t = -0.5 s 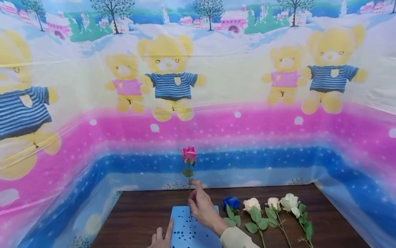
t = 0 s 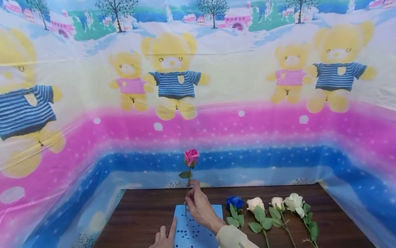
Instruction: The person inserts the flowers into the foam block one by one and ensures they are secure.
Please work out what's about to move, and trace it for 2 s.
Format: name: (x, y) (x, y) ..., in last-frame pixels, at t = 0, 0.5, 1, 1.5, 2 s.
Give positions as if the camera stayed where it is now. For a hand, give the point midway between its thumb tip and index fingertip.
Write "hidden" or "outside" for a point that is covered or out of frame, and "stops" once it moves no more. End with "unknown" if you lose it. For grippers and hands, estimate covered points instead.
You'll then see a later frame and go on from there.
pink rose: (191, 168) (191, 169) (191, 170) (192, 171) (198, 171)

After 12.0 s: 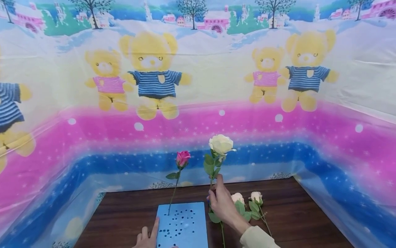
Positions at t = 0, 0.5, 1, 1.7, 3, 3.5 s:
large white rose: (217, 160) (205, 161) (195, 164) (188, 167) stops
right hand: (206, 181) (194, 183) (184, 185) (179, 187) (177, 191) (182, 189)

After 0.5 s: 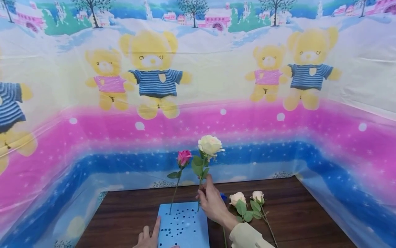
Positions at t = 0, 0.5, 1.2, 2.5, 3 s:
large white rose: (206, 161) (196, 163) (189, 166) stops
right hand: (196, 182) (186, 184) (180, 187) (179, 191) (183, 188)

